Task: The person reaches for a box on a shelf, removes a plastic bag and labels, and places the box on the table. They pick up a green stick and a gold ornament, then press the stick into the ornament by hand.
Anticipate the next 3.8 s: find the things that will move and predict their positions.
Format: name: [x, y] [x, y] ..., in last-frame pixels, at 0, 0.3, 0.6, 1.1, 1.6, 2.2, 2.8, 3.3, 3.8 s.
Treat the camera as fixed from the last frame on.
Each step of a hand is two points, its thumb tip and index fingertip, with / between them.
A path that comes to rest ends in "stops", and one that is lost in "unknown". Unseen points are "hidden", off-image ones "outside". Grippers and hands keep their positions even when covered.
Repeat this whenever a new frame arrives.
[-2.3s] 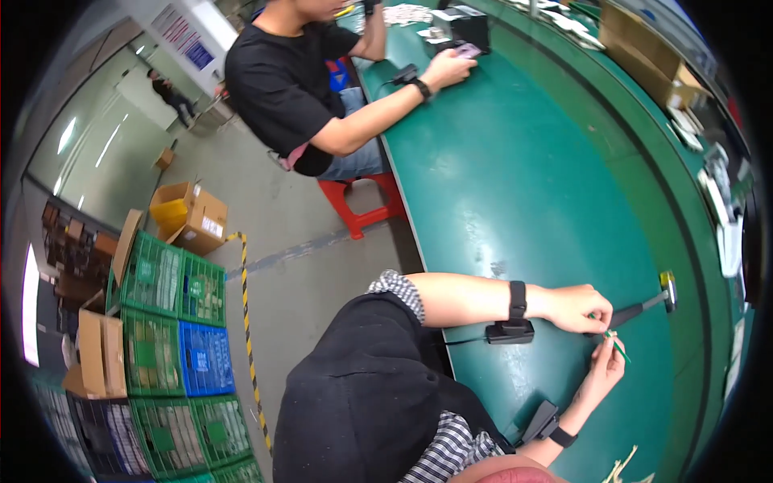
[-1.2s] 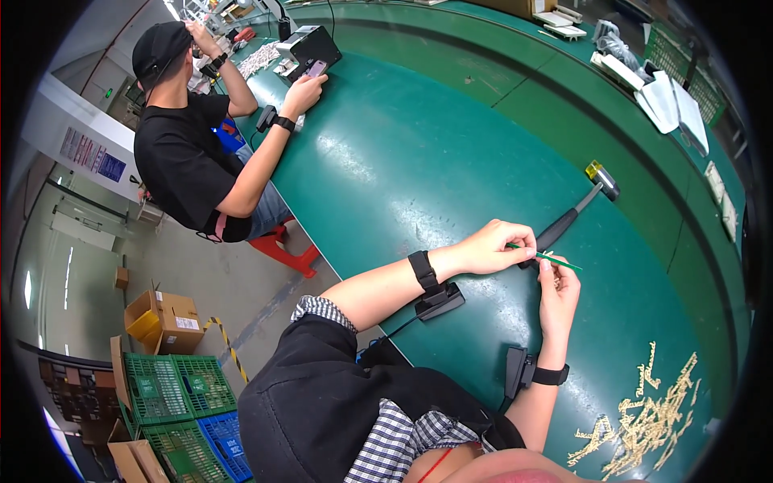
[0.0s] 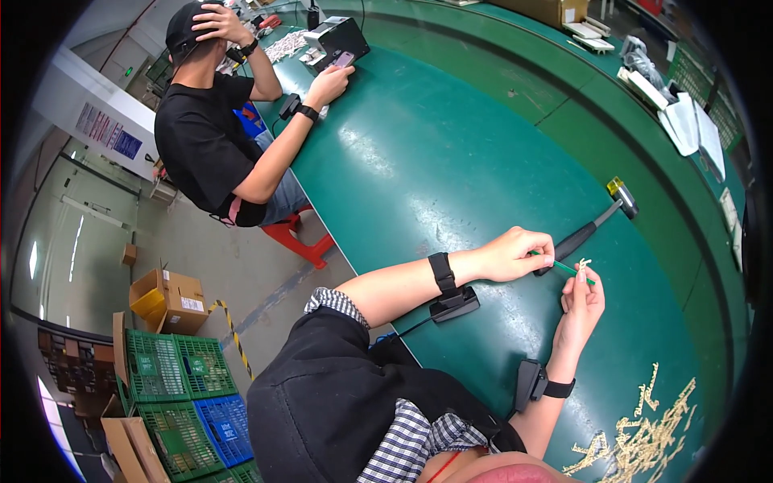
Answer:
right hand: [584, 270]/[577, 263] [584, 268]/[577, 266] [585, 268]/[576, 274] [589, 270]/[576, 277] [587, 272]/[574, 277] [585, 271]/[571, 289] [582, 271]/[572, 280] [590, 274]/[582, 274] [577, 274]/[567, 277]

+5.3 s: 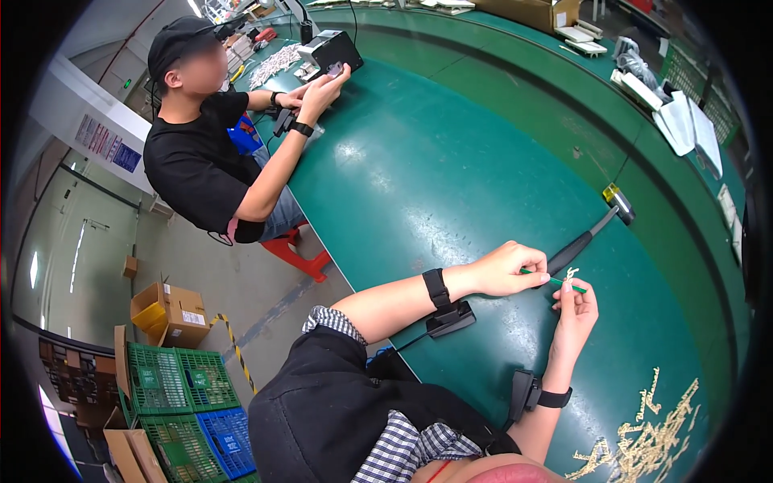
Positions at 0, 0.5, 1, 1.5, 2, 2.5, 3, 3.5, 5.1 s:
thin green stick: [554, 280] [553, 281] [554, 283] [554, 277] [550, 280] [555, 275] [533, 277] [535, 250] hidden
gold script ornament: [570, 275] [565, 274] [579, 277] [588, 280] [558, 275] [574, 274] [544, 271] [610, 282] hidden
left hand: [545, 278]/[538, 277] [544, 282]/[535, 280] [543, 284]/[535, 282] [545, 276]/[538, 276] [544, 278]/[537, 276] [547, 272]/[538, 274] [529, 274]/[525, 273] [519, 246]/[509, 250] [528, 212]/[514, 219]
right hand: [567, 282]/[566, 279] [560, 285]/[571, 276] [568, 284]/[579, 276] [583, 283]/[586, 279] [551, 284]/[560, 273] [566, 285]/[588, 268] [539, 279]/[558, 263] [602, 277]/[617, 275] unknown

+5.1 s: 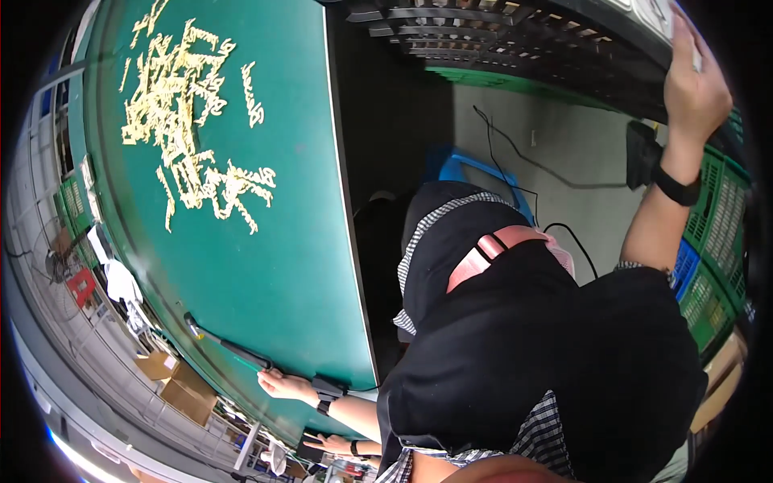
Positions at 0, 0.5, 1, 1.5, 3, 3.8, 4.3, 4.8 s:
left hand: [257, 374]/[268, 373] [264, 370]/[274, 367] [262, 353]/[268, 347] [267, 352]/[264, 346] [274, 359]/[274, 355] stops

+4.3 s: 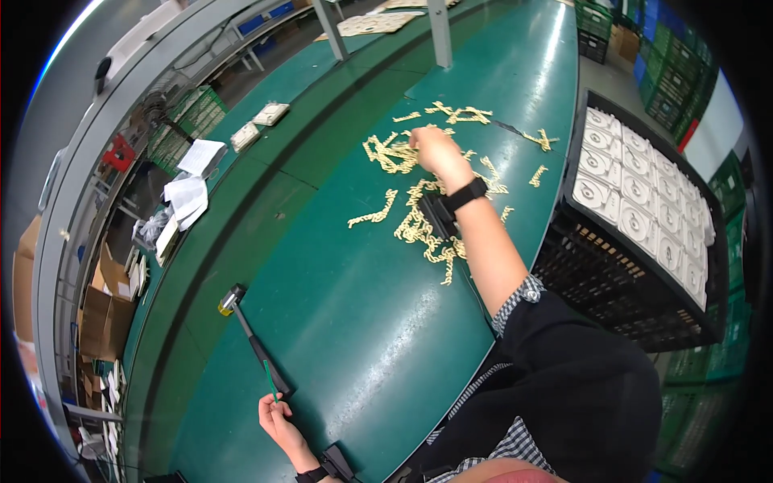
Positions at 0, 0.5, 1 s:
right hand: [427, 151]/[416, 144] [414, 119]/[414, 109] outside

